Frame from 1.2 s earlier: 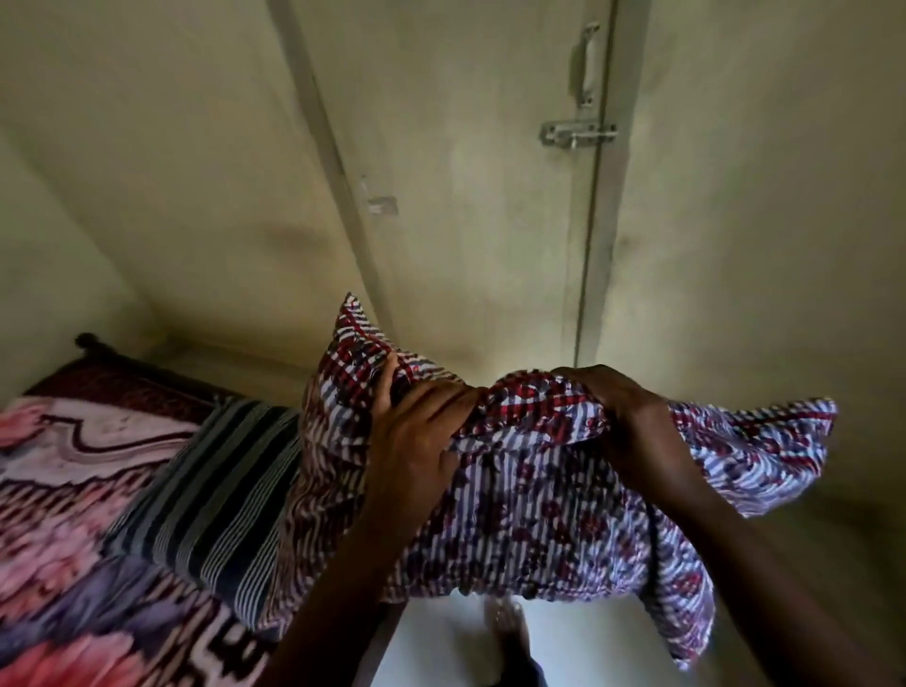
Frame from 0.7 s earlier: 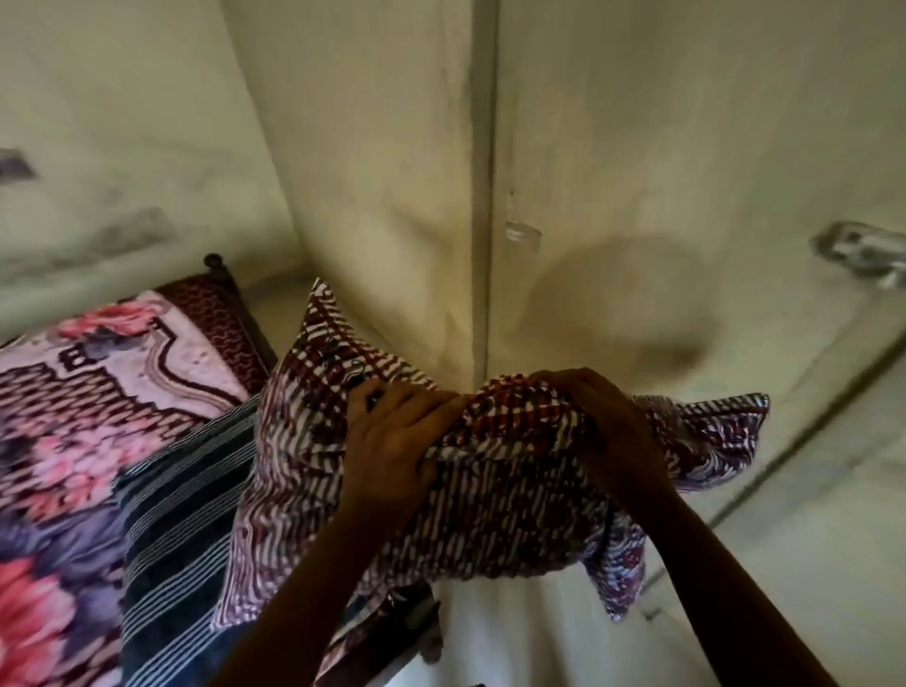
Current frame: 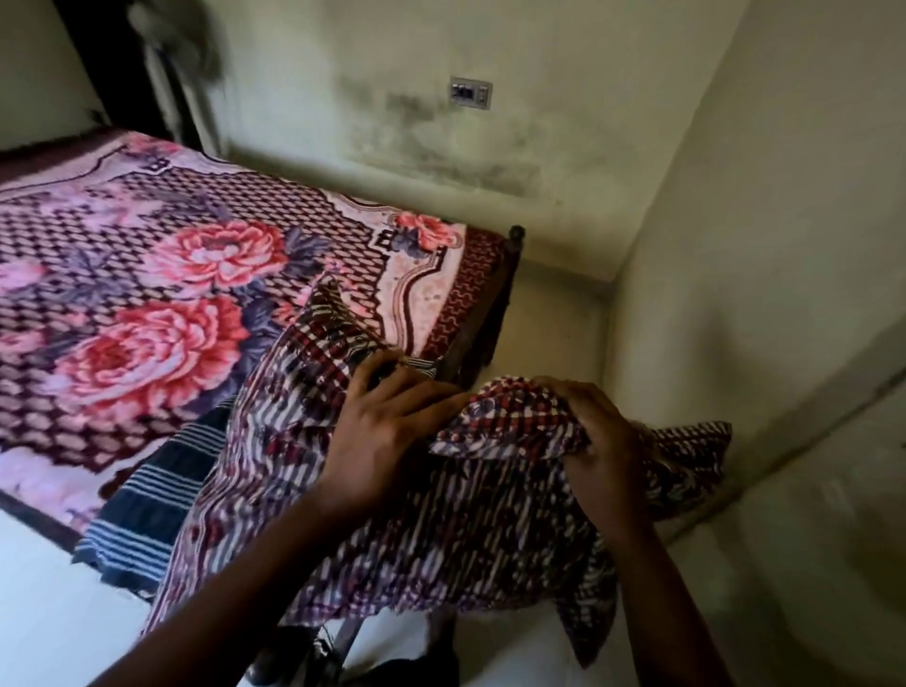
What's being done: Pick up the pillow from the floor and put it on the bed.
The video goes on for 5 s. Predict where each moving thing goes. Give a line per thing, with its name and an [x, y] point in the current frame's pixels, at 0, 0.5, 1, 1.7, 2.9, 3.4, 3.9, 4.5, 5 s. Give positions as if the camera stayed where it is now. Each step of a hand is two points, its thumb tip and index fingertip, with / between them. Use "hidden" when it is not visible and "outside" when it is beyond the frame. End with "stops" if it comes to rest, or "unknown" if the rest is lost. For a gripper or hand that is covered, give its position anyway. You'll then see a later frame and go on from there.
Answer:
maroon and white patterned pillow: [432, 496] [472, 296] [471, 238] [429, 263] [445, 255] [443, 255] [442, 256] [460, 259] [463, 257]
left hand: [463, 415]/[472, 377] [494, 225]/[490, 222] [457, 208]/[452, 182] [446, 265]/[435, 257] [492, 268]/[478, 260] [447, 280]/[451, 302] [453, 280]/[453, 301] [481, 285]/[478, 304] [511, 322]/[510, 329]
right hand: [554, 411]/[538, 373] [532, 240]/[521, 224] [492, 167]/[479, 149] [475, 228]/[465, 229] [502, 229]/[485, 238] [494, 237]/[504, 248] [490, 236]/[490, 246] [505, 234]/[504, 244] [506, 249]/[513, 263]

